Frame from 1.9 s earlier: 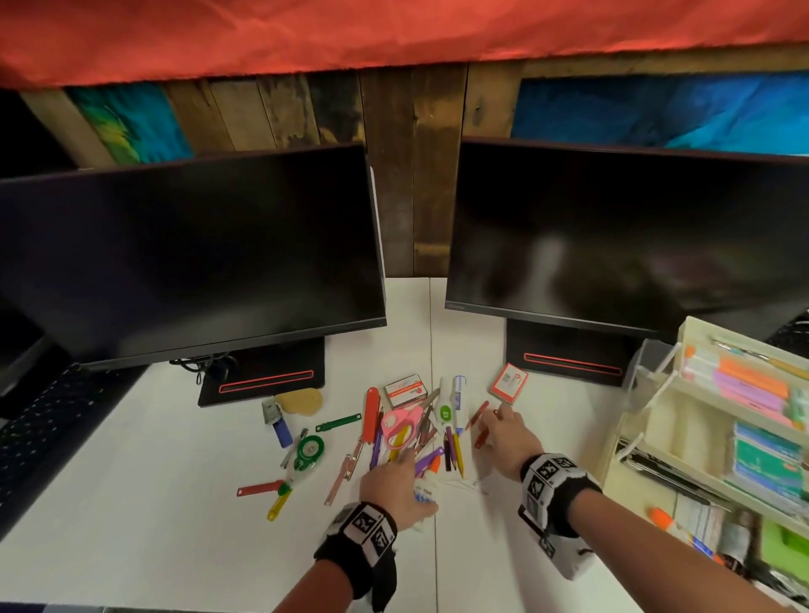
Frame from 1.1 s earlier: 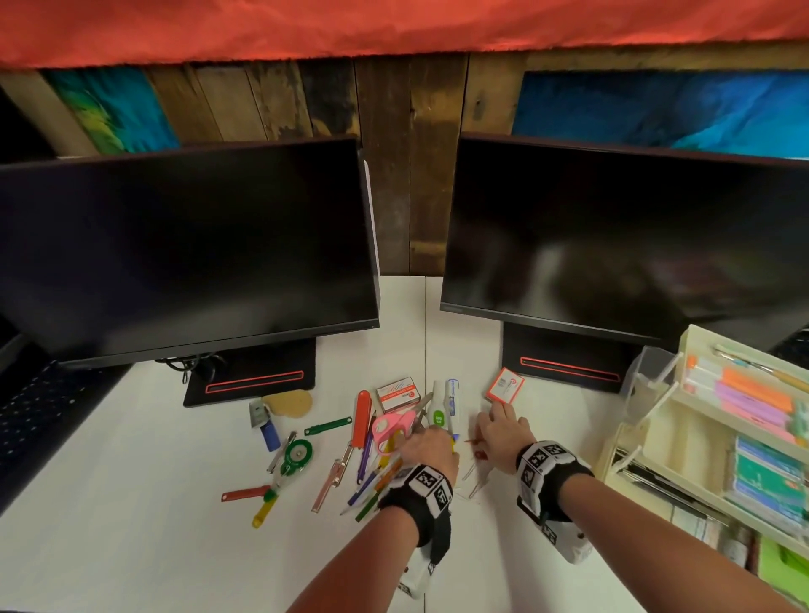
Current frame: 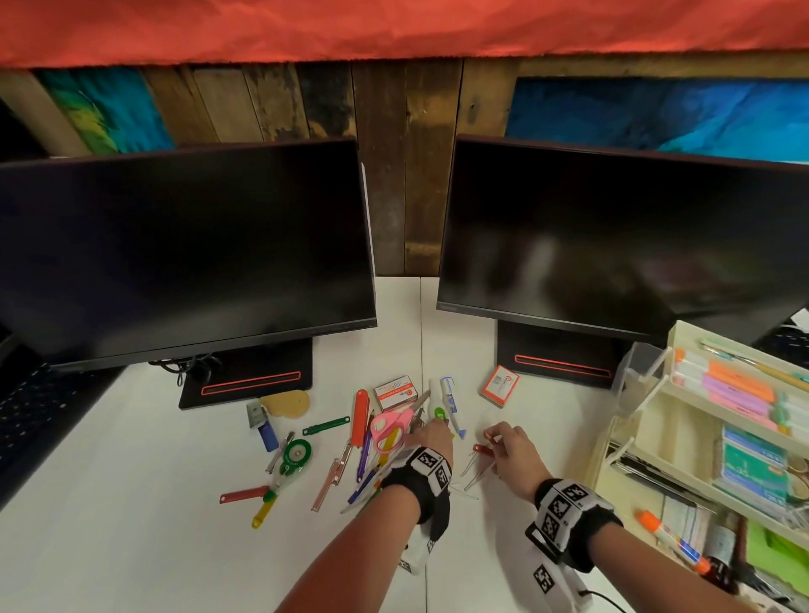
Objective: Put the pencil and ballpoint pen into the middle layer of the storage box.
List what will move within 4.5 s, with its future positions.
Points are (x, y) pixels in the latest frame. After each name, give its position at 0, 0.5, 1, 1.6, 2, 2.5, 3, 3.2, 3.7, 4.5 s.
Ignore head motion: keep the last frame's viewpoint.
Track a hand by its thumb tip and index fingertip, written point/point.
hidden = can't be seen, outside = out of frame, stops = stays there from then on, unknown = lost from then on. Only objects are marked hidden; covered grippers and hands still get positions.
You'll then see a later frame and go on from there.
bunch of short pencils (purple, yellow, blue): hidden hidden (330, 426) (329, 477) (339, 466) (354, 462) (342, 469) (338, 472) (349, 462) (309, 454)
bunch of short pencils (green, orange, pink): (379, 491) (379, 491) (379, 491) (379, 491) (377, 480) (392, 468) (378, 486) (380, 485) (428, 444) (368, 489)
red paper fastener: (484, 450) (484, 449) (501, 450) stops
purple paper fastener: hidden hidden (408, 466) (418, 470) (424, 473) (432, 477) stops
left hand: (439, 442)/(431, 430) (435, 444)/(435, 435) (340, 421)/(341, 432) (333, 470)/(333, 484) (343, 471)/(350, 481) (370, 473)/(355, 457) (348, 471)/(339, 471) (343, 473)/(333, 470) (349, 480)/(349, 465) (319, 448)/(320, 459)
right hand: (497, 441)/(486, 438) (504, 447)/(488, 438) (420, 465)/(420, 460) (412, 485)/(403, 474) (401, 478)/(397, 463) (415, 448)/(403, 450) (394, 472)/(386, 452) (397, 474)/(392, 459) (428, 445)/(431, 452) (380, 488)/(376, 485)

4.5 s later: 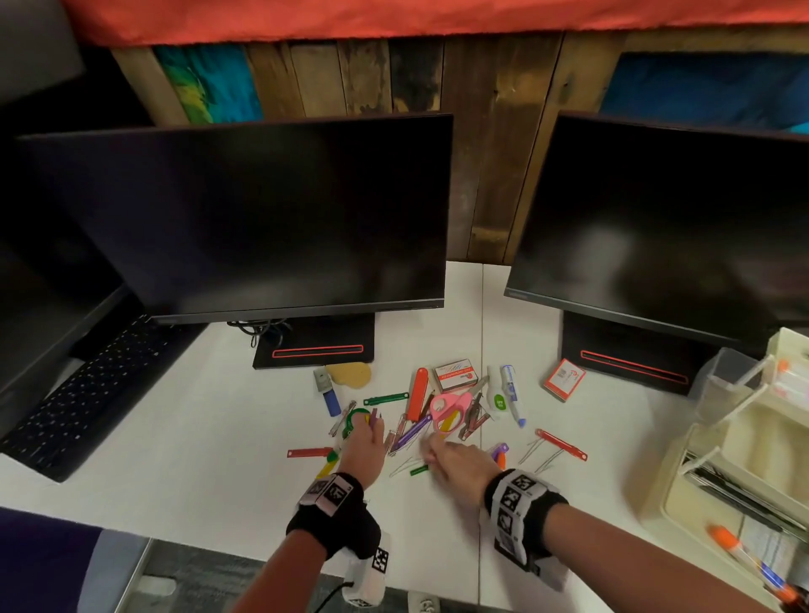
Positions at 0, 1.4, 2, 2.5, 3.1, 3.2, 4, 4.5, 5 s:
bunch of short pencils (purple, yellow, blue): (374, 422) (429, 402) (437, 403) (401, 407) (458, 414) (509, 415) (797, 481) (801, 480) (804, 480)
bunch of short pencils (green, orange, pink): (427, 463) (493, 437) (485, 463) (502, 425) (574, 470) (619, 469) outside outside outside
left hand: (382, 417)/(384, 428) (418, 417)/(419, 393) (424, 407)/(422, 390) (408, 414)/(401, 416) (472, 415)/(474, 422) (525, 418)/(529, 424) (788, 464)/outside outside (800, 461)/(807, 456)
right hand: (439, 463)/(435, 460) (495, 440)/(490, 445) (480, 471)/(482, 476) (491, 428)/(484, 428) (555, 468)/(558, 486) (597, 464)/(597, 482) outside outside outside

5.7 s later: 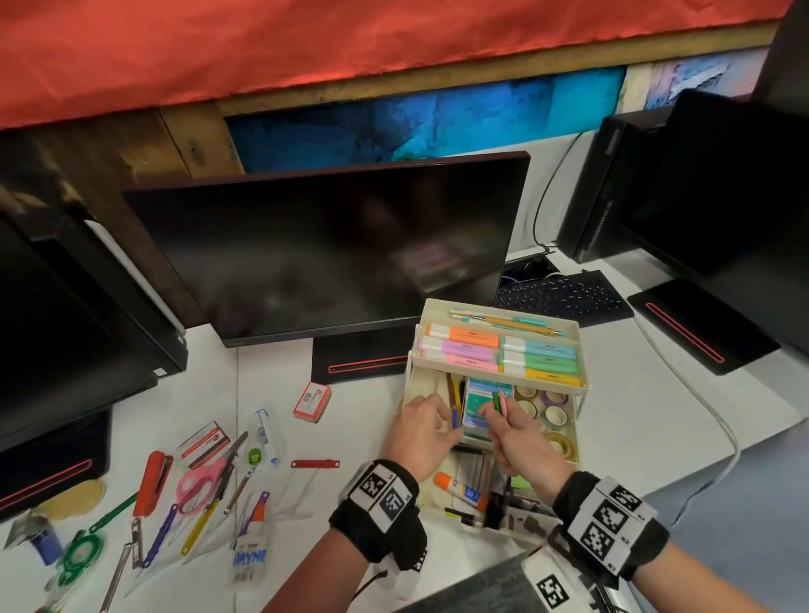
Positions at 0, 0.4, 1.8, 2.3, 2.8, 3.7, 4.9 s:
bunch of short pencils (green, orange, pink): (499, 406) (498, 409) (502, 414) (495, 405) (497, 418) (489, 422) (468, 379)
left hand: (459, 422)/(449, 412) (454, 405)/(448, 407) (457, 400)/(448, 397) (429, 383)/(434, 381) (450, 388)/(459, 380) (428, 397)/(447, 366) (442, 397)/(455, 389)
right hand: (487, 405)/(482, 416) (484, 411)/(475, 416) (486, 416)/(478, 421) (485, 408)/(473, 414) (488, 407)/(472, 402) (479, 414)/(462, 407) (481, 378)/(470, 377)

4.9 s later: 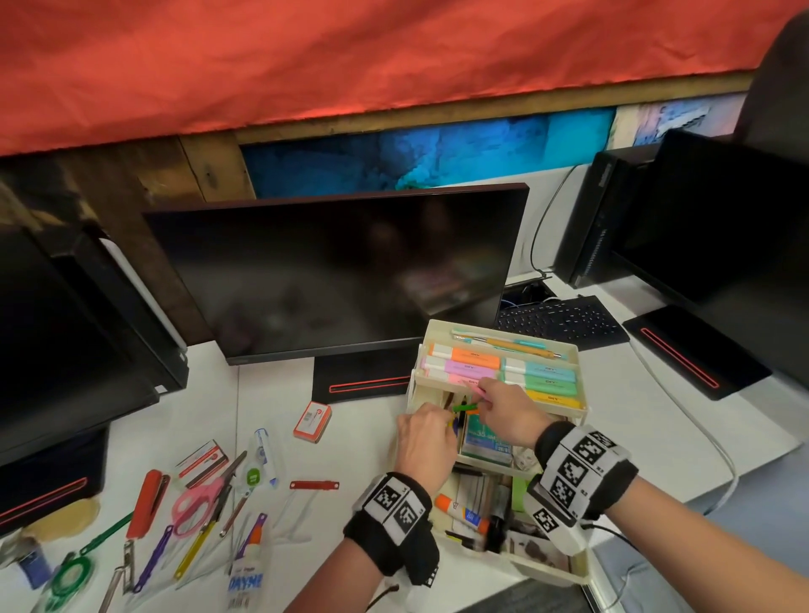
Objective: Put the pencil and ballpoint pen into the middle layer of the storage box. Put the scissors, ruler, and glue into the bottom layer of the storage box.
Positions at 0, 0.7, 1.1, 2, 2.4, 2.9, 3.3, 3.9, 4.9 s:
bunch of short pencils (green, orange, pink): (469, 399) (455, 413) (447, 421) (452, 425) stops
left hand: (444, 418)/(456, 410) (444, 425)/(439, 431) (449, 418)/(443, 424) (444, 416)/(444, 417) (444, 421)/(447, 420) (457, 417)/(452, 402) (446, 422)/(437, 392) (447, 427)/(444, 413) (273, 483)/(285, 474)
right hand: (482, 398)/(472, 398) (454, 418)/(447, 426) (453, 392)/(436, 391) (453, 403)/(459, 388) (456, 416)/(459, 417) (461, 437)/(465, 429) (423, 394)/(448, 397) (435, 401)/(458, 414) (393, 405)/(417, 411)

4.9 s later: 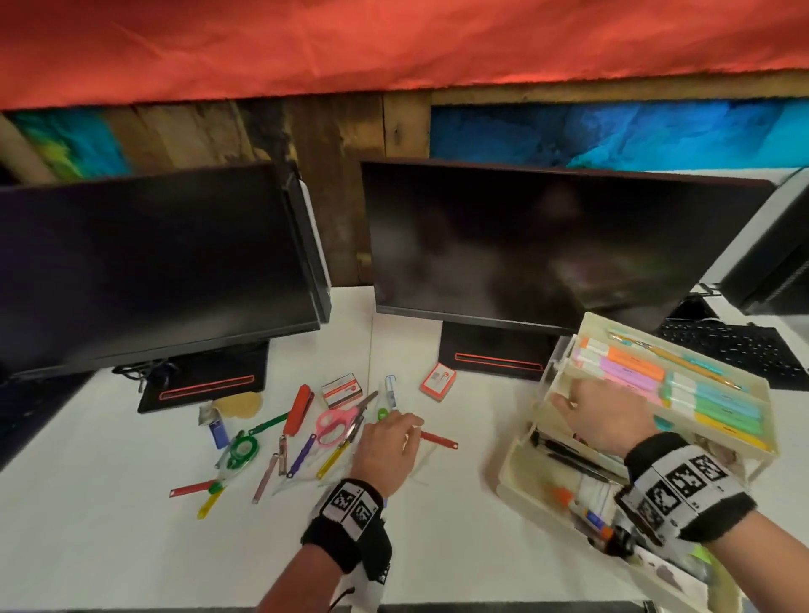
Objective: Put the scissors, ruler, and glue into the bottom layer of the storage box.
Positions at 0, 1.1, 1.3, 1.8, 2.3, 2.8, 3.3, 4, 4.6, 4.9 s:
purple paper fastener: (371, 463) (371, 463) (371, 463) (371, 463) (371, 463) (371, 463) (374, 454) (334, 438) (310, 434) (311, 437)
bunch of white plastic fastener strips: hidden (414, 456) (410, 451) (412, 450) (414, 448) (423, 468) (418, 458) (388, 432) (362, 415) (367, 418)
left hand: (419, 426)/(426, 421) (340, 472)/(339, 442) (341, 467)/(340, 448) (331, 457)/(327, 454) (327, 451)/(331, 432) (352, 454)/(328, 439) (358, 463)/(344, 440) (320, 447)/(322, 434) (301, 441)/(290, 450) (301, 443)/(293, 453)
right hand: (552, 388)/(569, 401) (395, 488)/(429, 470) (411, 467)/(419, 459) (387, 437)/(411, 459) (416, 450)/(412, 460) (431, 480)/(430, 468) (420, 475)/(426, 468) (386, 426)/(382, 431) (356, 414)/(375, 408) (360, 424)/(370, 431)

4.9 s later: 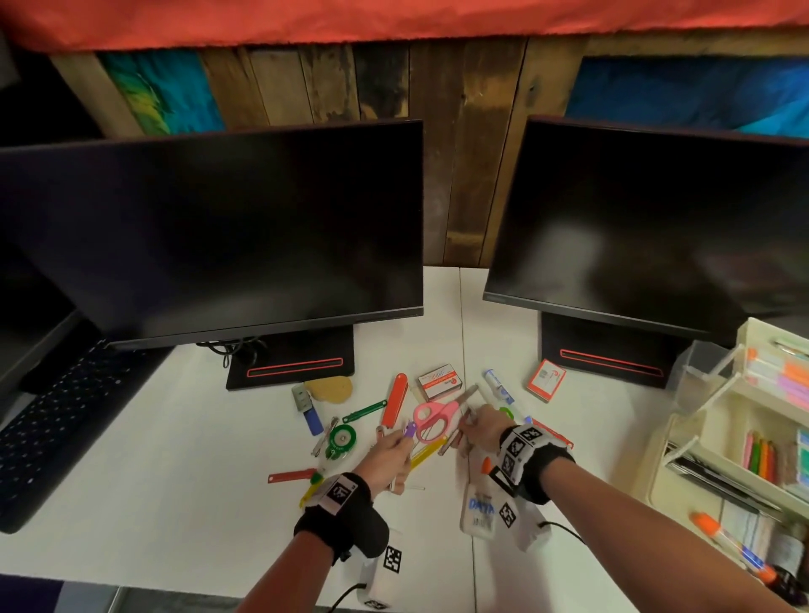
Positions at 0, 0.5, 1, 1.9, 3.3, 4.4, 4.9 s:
purple paper fastener: (410, 431) (439, 431) (426, 432) (442, 426) (458, 434) (425, 412) (410, 409)
bunch of white plastic fastener strips: (476, 417) (493, 426) (494, 434) (489, 418) (477, 415) (498, 404) (518, 408)
metal nail clipper: (451, 437) (465, 443) (465, 435) (457, 412) (480, 434) (462, 432) (462, 425)
left hand: (410, 440)/(406, 452) (438, 441)/(442, 447) (423, 439)/(432, 441) (460, 431)/(451, 429) (482, 447)/(480, 456) (448, 418)/(456, 430) (434, 415)/(444, 425)
right hand: (465, 422)/(472, 430) (500, 445)/(502, 440) (505, 449)/(495, 450) (484, 431)/(485, 436) (471, 412)/(481, 424) (480, 427)/(474, 426) (497, 421)/(480, 424)

